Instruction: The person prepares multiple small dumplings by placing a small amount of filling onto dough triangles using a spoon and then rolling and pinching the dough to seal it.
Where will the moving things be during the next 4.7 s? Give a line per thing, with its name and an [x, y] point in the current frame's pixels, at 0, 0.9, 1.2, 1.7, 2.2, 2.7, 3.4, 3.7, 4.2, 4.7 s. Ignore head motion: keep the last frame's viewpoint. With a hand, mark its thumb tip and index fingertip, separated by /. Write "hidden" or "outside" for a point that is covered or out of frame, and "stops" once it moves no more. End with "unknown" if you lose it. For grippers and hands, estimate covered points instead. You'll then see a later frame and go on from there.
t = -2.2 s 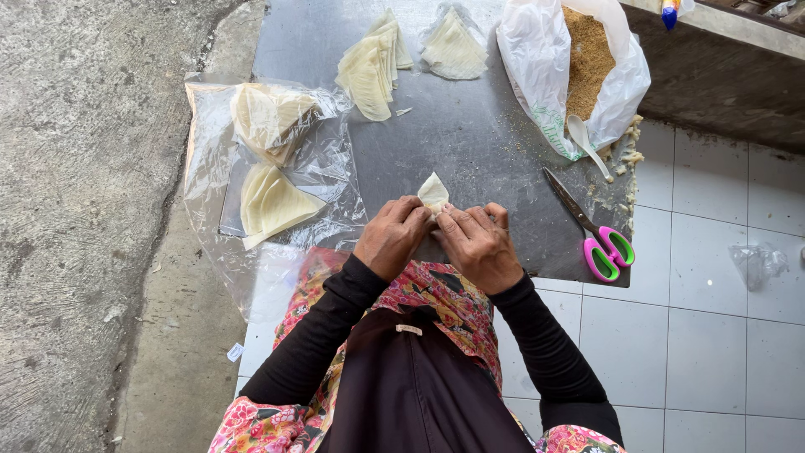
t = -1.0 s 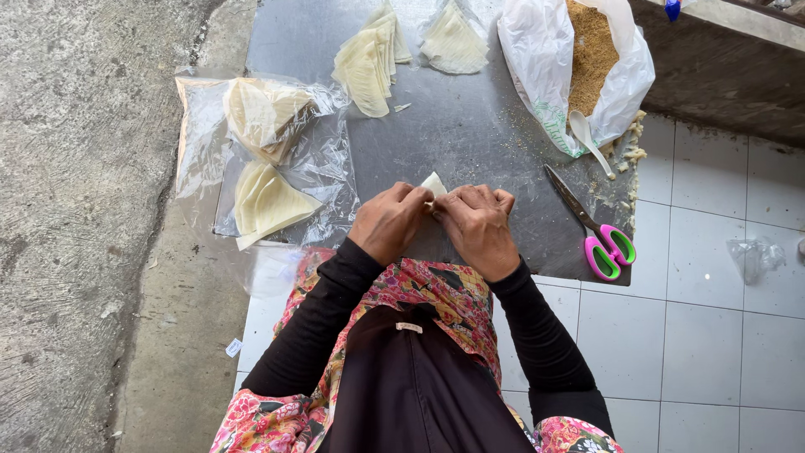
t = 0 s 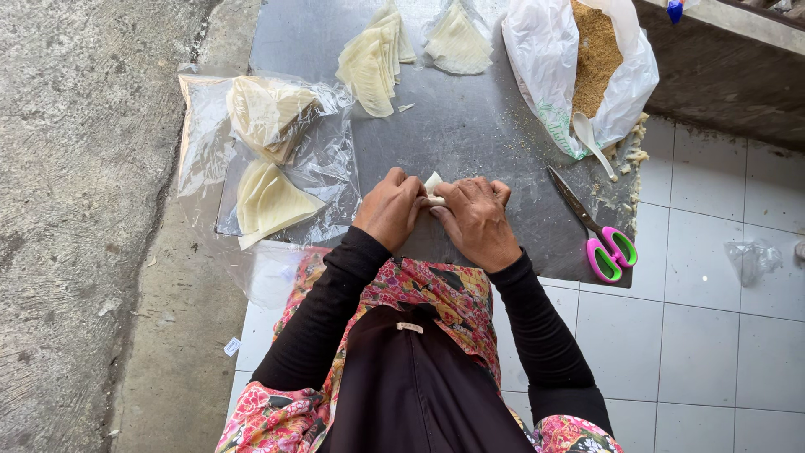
small rolled dumpling: [434, 194] [430, 180] [428, 168] [430, 169] [438, 244] hidden hidden hidden hidden hidden
thin stack of dough triangles: [458, 44] [458, 44] [458, 44] [458, 44] [458, 44] [458, 44] [458, 44] [466, 52] [454, 132] [425, 198]
left hand: [424, 199]/[417, 191] [421, 180]/[413, 177] [415, 176]/[411, 172] [414, 174]/[410, 171] [411, 178]/[408, 172] [439, 121]/[432, 116] [438, 52]/[415, 28] [440, 54]/[426, 36] [429, 130]/[421, 109] [400, 203]/[383, 177]
right hand: [438, 207]/[439, 194] [452, 198]/[444, 172] [452, 174]/[441, 145] [439, 175]/[434, 156] [446, 253]/[442, 242] [428, 265]/[429, 270] [444, 289]/[440, 277] [444, 287]/[440, 273] [449, 302]/[445, 287] [532, 241]/[532, 222]

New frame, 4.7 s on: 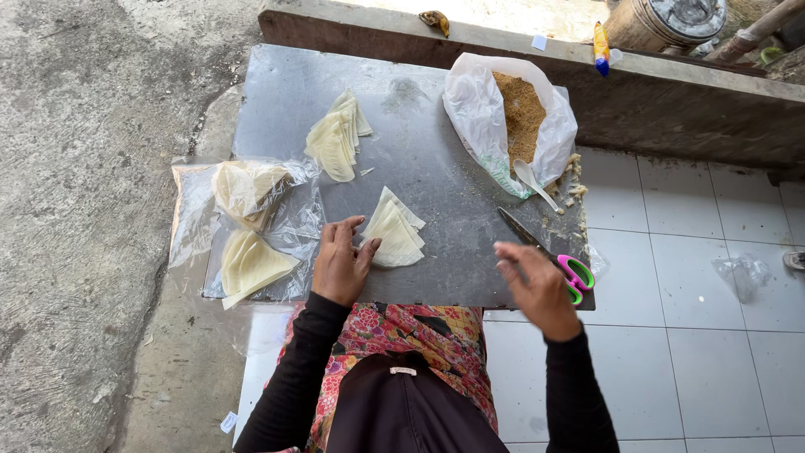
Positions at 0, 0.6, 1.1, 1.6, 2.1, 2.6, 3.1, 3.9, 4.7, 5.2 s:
white plastic spoon: [533, 184] [533, 184] [533, 184] [533, 184] [533, 184] [533, 184] [537, 183] [537, 126] [504, 172] [410, 251]
thin stack of dough triangles: [394, 233] [392, 231] [386, 229] [384, 226] [381, 222] [383, 196] stops
left hand: [375, 241]/[358, 218] [378, 249]/[367, 231] [374, 249]/[368, 232] [376, 248]/[367, 230] [376, 246]/[367, 231] [376, 245]/[366, 232] [373, 242]/[365, 234] [373, 250]/[369, 237] [373, 257]/[370, 246] [372, 252]/[370, 249]
right hand: [498, 263]/[496, 246] [416, 236]/[415, 218] [401, 206]/[408, 194] [399, 198]/[402, 191] [390, 202]/[397, 192] [404, 178]/[404, 172] [541, 194]/[549, 188] [553, 132]/[555, 124] [527, 179]/[521, 174] [435, 251]/[431, 244]

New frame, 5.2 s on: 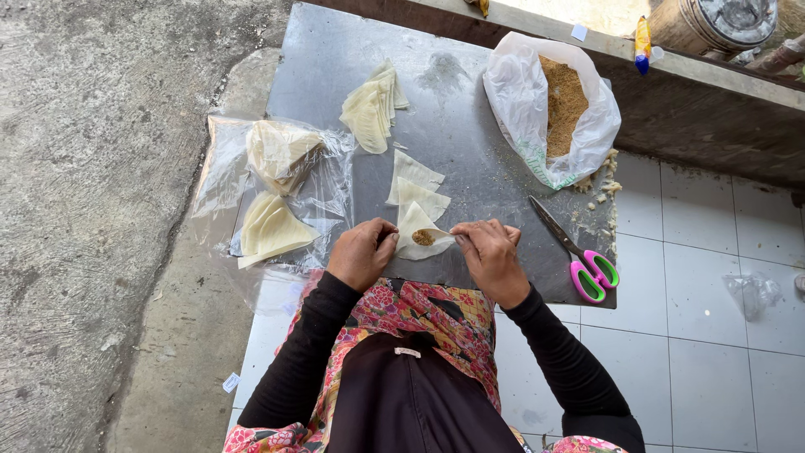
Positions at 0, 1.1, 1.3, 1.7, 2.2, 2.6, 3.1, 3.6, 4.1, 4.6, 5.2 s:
white plastic spoon: [435, 237] [435, 227] [446, 224] [572, 157] [554, 162] stops
dough triangle wrapper: [421, 237] [421, 237] [421, 237] [421, 237] [421, 237] [419, 222] [409, 222] [405, 216] [407, 216] [415, 212] [419, 205]
left hand: [393, 235]/[390, 232] [395, 235]/[391, 230] [395, 233]/[391, 231] [391, 237]/[393, 228] [393, 239]/[397, 229] [402, 241]/[403, 229] [405, 241]/[405, 228] [408, 238]/[407, 231] [394, 249]/[390, 241] [407, 248]/[404, 241] [409, 246]/[408, 237]
right hand: [458, 238]/[454, 232] [461, 232]/[455, 224] [469, 229]/[467, 224] [593, 163]/[593, 160] [488, 229]/[485, 219] [455, 243]/[450, 233] [433, 242]/[432, 231] [427, 246]/[421, 234] [430, 246]/[419, 235] [433, 248]/[419, 234] [436, 253]/[418, 233]

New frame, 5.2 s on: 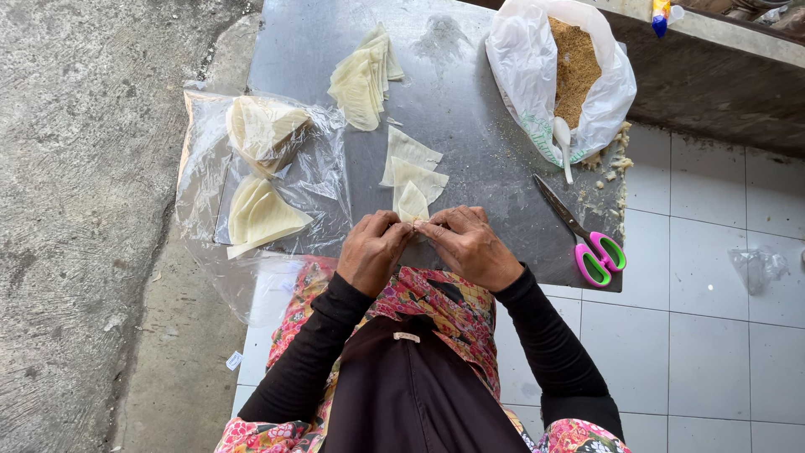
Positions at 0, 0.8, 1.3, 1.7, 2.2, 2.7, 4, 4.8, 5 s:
dough triangle wrapper: [413, 210] [414, 213] [413, 214] [413, 217] [418, 234] [418, 237] [418, 225] stops
left hand: [407, 236]/[405, 227] [413, 244]/[407, 234] [416, 250]/[407, 231] [416, 241]/[408, 227] [408, 261]/[408, 250] [408, 245]/[405, 234] [412, 242]/[406, 232] [413, 235]/[405, 229] [414, 232]/[408, 225]
right hand: [435, 243]/[416, 223] [438, 238]/[418, 224] [433, 232]/[420, 222] [425, 241]/[421, 222] [433, 256]/[422, 246] [429, 244]/[425, 233] [425, 245]/[421, 236] [424, 240]/[423, 228] [426, 237]/[424, 229]

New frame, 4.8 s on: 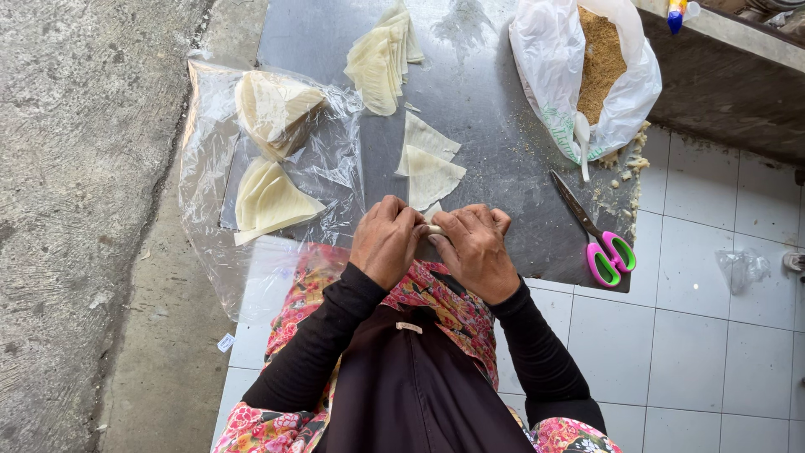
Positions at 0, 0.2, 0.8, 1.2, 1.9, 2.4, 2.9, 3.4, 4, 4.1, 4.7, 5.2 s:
dough triangle wrapper: [431, 221] [432, 217] [430, 212] [430, 197] [432, 197] [435, 228] [428, 304] hidden hidden hidden hidden hidden
dough triangle wrapper: hidden hidden hidden hidden hidden hidden hidden [428, 157] [435, 157] [449, 184] [442, 205] [437, 210]
left hand: [422, 228]/[414, 221] [424, 225]/[418, 218] [419, 212]/[417, 202] [413, 213]/[422, 194] [420, 211]/[419, 182] [430, 230]/[427, 216] [408, 222]/[404, 204] [415, 195]/[403, 175] [409, 189]/[416, 180] [415, 209]/[426, 200] [409, 225]/[414, 216] [415, 220]/[406, 213]
right hand: [434, 233]/[434, 222] [436, 231]/[435, 222] [452, 231]/[442, 208] [454, 207]/[442, 178] [440, 205]/[438, 189] [439, 235]/[441, 223] [436, 304]/[436, 296] [446, 246]/[447, 239] [444, 304]/[438, 284] [446, 320]/[437, 297] [567, 169]/[585, 153] [579, 162]/[587, 146]

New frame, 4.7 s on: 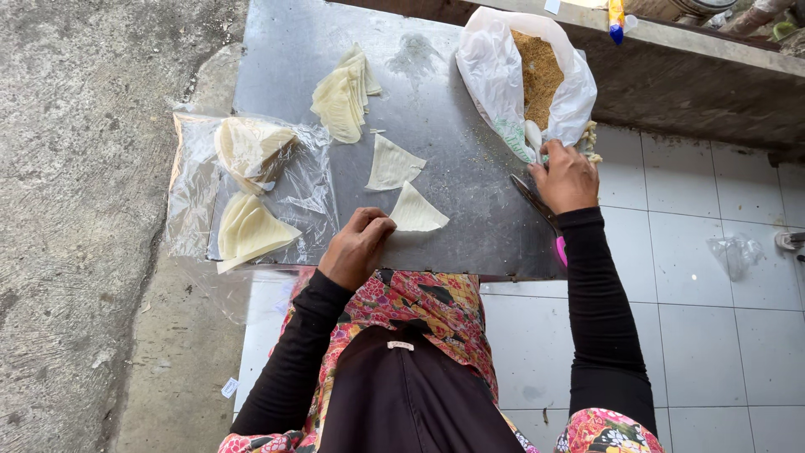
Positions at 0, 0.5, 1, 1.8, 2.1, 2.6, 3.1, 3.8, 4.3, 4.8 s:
white plastic spoon: [535, 138] [532, 137] [533, 137] [541, 128] [549, 102] [555, 103] [518, 145] [419, 219] [430, 214] [433, 212]
right hand: [532, 167]/[546, 150] [543, 160]/[548, 144] [548, 155]/[554, 144] [562, 141]/[566, 134] [567, 107]/[571, 102] [562, 111]/[567, 108] [535, 155]/[534, 151] [446, 230]/[438, 217] [453, 225]/[447, 216] [453, 224]/[448, 220]

